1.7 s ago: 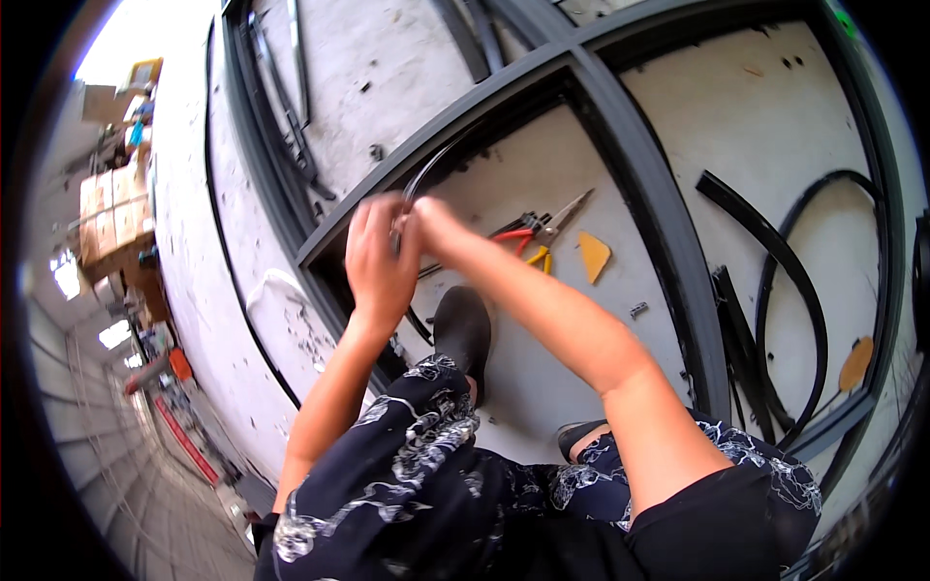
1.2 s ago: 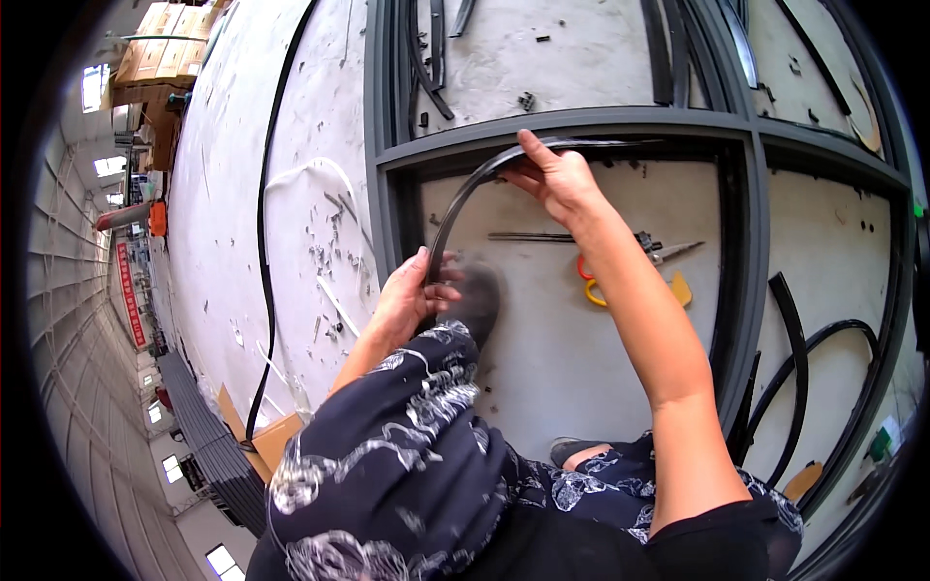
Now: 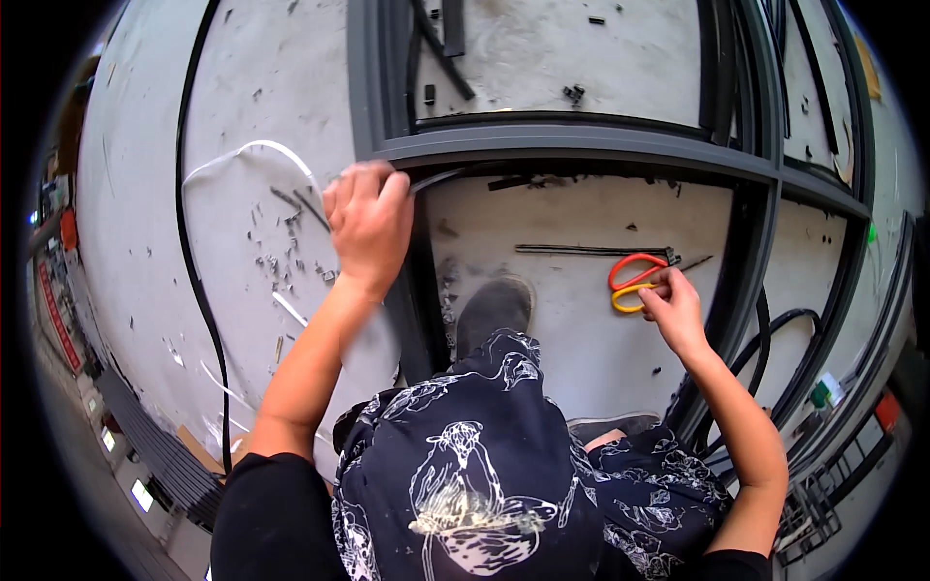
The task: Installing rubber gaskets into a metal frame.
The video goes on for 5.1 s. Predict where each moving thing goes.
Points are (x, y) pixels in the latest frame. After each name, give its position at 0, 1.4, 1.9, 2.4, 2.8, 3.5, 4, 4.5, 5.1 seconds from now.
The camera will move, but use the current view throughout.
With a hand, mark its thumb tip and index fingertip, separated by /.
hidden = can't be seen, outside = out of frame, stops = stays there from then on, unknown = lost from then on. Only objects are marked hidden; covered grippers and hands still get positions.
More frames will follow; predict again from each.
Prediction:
black rubber gasket strip: (436, 177) (581, 249) (583, 251) (585, 254) (591, 256) (592, 259) (597, 260) (578, 231) (585, 229)
scissors with red and yellow handles: (657, 276) (629, 393) (630, 393) (631, 392) (630, 394) (631, 395) (634, 402) (641, 388) (642, 381)
left hand: (406, 198)/(402, 187) (569, 326)/(560, 312) (574, 326)/(562, 311) (574, 334)/(563, 315) (578, 339)/(570, 321) (577, 342)/(565, 321) (582, 343)/(574, 327) (610, 280)/(606, 276) (617, 269)/(614, 266)
right hand: (641, 291)/(650, 283) (622, 427)/(623, 395) (616, 426)/(615, 393) (619, 426)/(614, 397) (619, 432)/(614, 399) (621, 429)/(614, 401) (620, 445)/(624, 404) (620, 416)/(625, 396) (617, 400)/(621, 383)

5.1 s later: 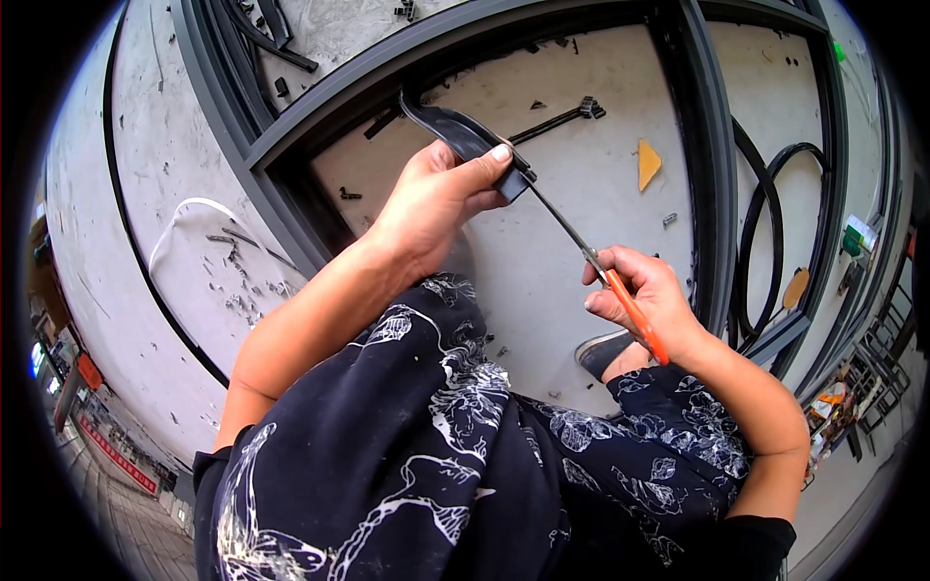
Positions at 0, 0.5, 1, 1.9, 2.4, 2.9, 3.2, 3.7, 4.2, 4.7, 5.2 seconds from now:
black rubber gasket strip: (448, 126) (422, 138) (380, 135) (378, 105) (372, 110) (367, 110) (352, 117) (432, 92) (415, 90) (373, 116) (386, 108)
scissors with red and yellow handles: (603, 272) (591, 264) (584, 251) stops
left hand: (506, 151)/(508, 151) (475, 180)/(474, 183) (351, 201)/(347, 183) (343, 121)/(362, 116) (336, 128)/(349, 121) (335, 126)/(345, 116) (340, 141)/(340, 122) (352, 150)/(349, 127) (351, 152)/(348, 132) (362, 125)/(368, 120) (348, 127)/(354, 122)
right hand: (579, 305)/(588, 283) (584, 288)/(600, 258) (471, 174)/(436, 142) (403, 107)/(400, 103) (397, 109)/(386, 102) (384, 112)/(370, 101) (342, 117)/(315, 87) (322, 131)/(304, 97) (306, 146)/(289, 119) (362, 113)/(342, 96) (404, 106)/(395, 98)

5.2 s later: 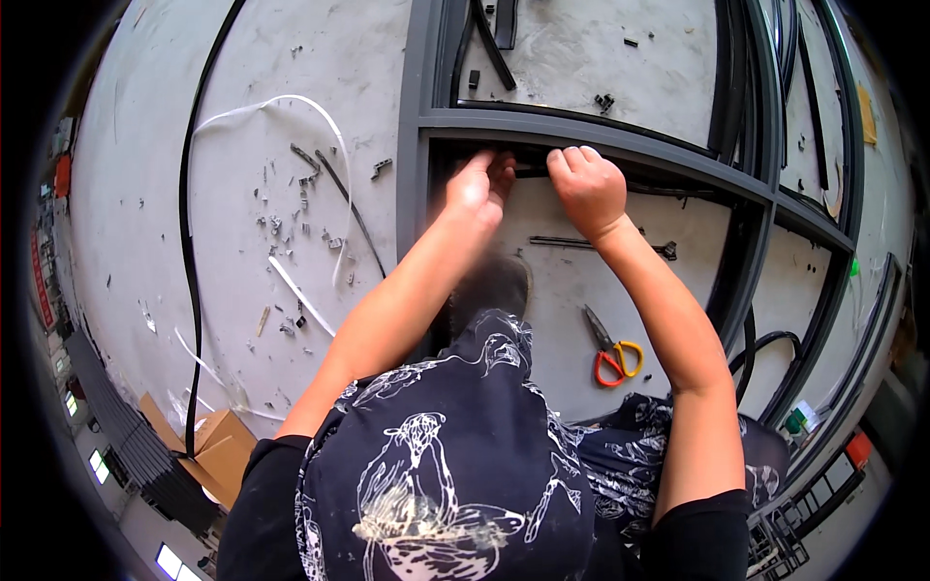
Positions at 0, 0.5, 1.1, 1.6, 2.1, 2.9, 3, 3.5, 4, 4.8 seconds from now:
black rubber gasket strip: (535, 161) (520, 158) (528, 157) (518, 153) (502, 152) (596, 167) (594, 168) (586, 162) (582, 164) (594, 162)
left hand: (486, 150)/(492, 149) (471, 149)/(473, 147) (473, 148)/(481, 145) (496, 147)/(498, 109) (482, 145)/(488, 108) (550, 154)/(560, 110) (552, 155)/(561, 110) (561, 158)/(569, 108) (551, 156)/(572, 113) (575, 152)/(582, 116)
right hand: (558, 173)/(557, 163) (555, 174)/(554, 167) (549, 147)/(560, 111) (531, 150)/(549, 116) (520, 148)/(536, 116) (639, 166)/(627, 165) (637, 166)/(626, 164) (625, 163)/(614, 160) (622, 169)/(615, 166) (617, 155)/(612, 157)

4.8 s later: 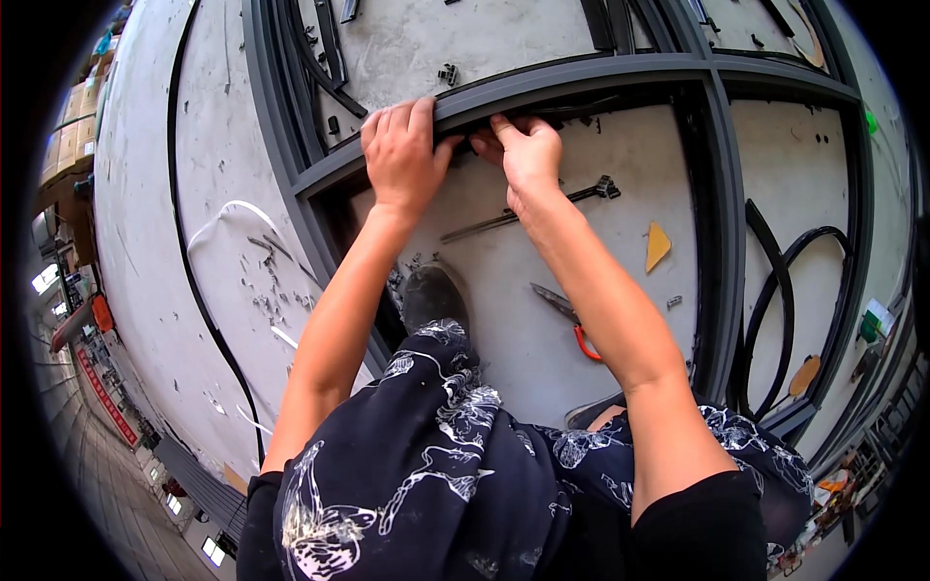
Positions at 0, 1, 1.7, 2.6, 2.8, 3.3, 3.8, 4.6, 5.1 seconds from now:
black rubber gasket strip: (472, 135) (495, 130) (518, 121) (555, 112) (556, 108) (576, 97) (572, 99) (607, 96) (613, 92)
left hand: (447, 136)/(426, 102) (458, 136)/(440, 97) (503, 118)/(487, 80) (533, 108)/(522, 71) (537, 110)/(526, 73) (553, 102)/(543, 62) (554, 107)/(551, 63) (584, 96)/(572, 61) (596, 95)/(586, 59)
right hand: (495, 115)/(495, 118) (534, 106)/(530, 110) (541, 107)/(536, 109) (575, 95)/(569, 102) (580, 96)/(574, 103) (595, 88)/(593, 94) (562, 107)/(569, 96) (610, 115)/(611, 102) (650, 79)/(647, 59)

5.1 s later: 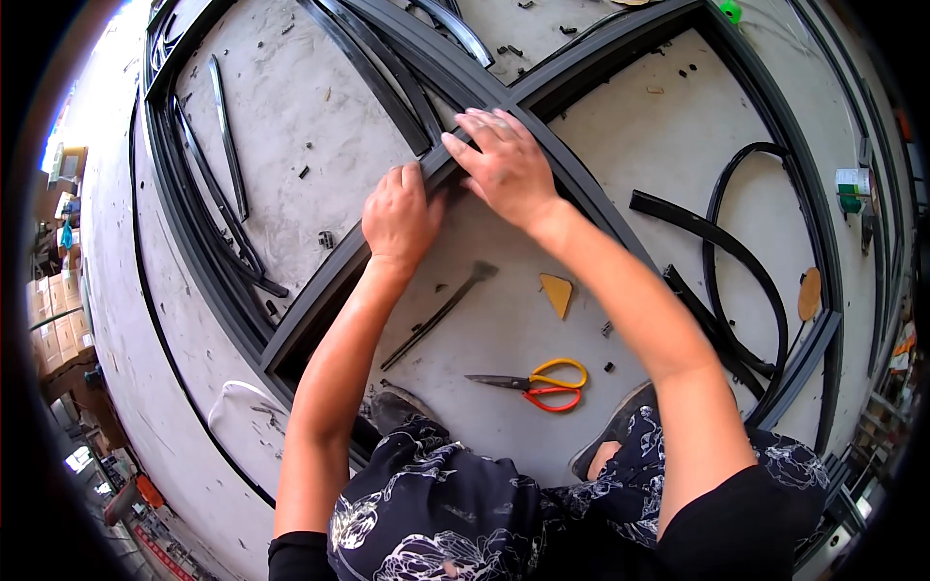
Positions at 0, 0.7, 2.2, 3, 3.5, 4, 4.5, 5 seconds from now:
black rubber gasket strip: (449, 184) (439, 200) (401, 233) (423, 214) (429, 211) (417, 216) (379, 263) (366, 286)
left hand: (443, 192)/(418, 168) (419, 214)/(396, 186) (390, 250)/(372, 210) (383, 254)/(375, 200) (386, 258)/(376, 205) (383, 259)/(371, 206) (365, 333)/(349, 300) (300, 358)/(270, 332)
right hand: (468, 155)/(458, 137) (461, 158)/(447, 140) (413, 207)/(388, 187) (479, 196)/(483, 176) (513, 131)/(506, 145) (470, 186)/(471, 172) (406, 207)/(389, 189) (346, 248)/(341, 213)

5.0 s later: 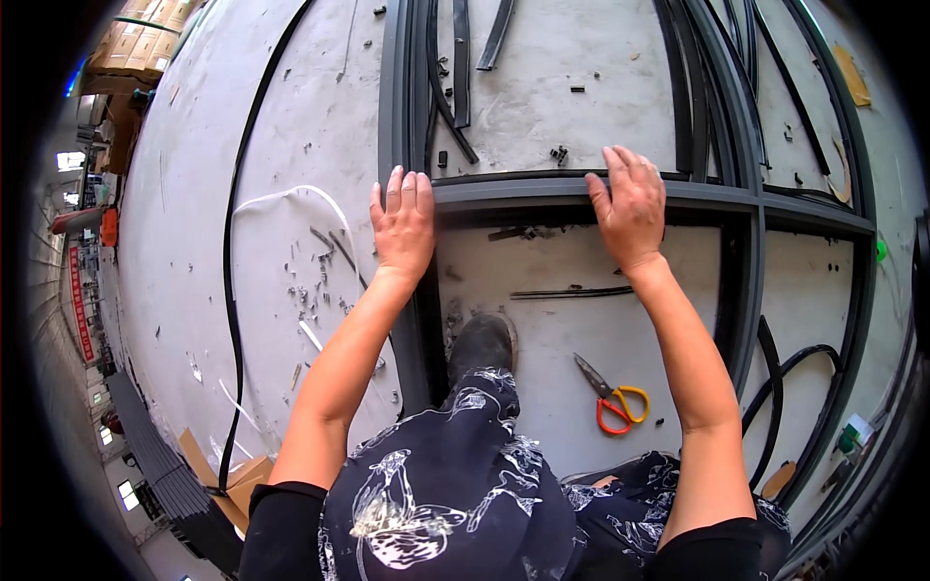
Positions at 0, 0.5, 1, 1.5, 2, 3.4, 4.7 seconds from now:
black rubber gasket strip: (545, 216) (542, 212) (554, 216) (551, 213) (624, 204) (620, 201) hidden
scissors with red and yellow handles: (610, 397) (610, 397) (610, 397) (610, 397) (610, 397) (610, 397) (729, 450)
left hand: (420, 222)/(422, 177) (494, 216)/(506, 169) (546, 206)/(552, 173) (547, 205)/(552, 171) (536, 200)/(532, 165) (585, 297)/(593, 280) (693, 430)/(702, 407)
right hand: (589, 180)/(607, 152) (581, 207)/(576, 169) (580, 207)/(565, 178) (573, 203)/(567, 175) (542, 188)/(541, 176) (730, 415)/(737, 402) (767, 398)/(770, 397)

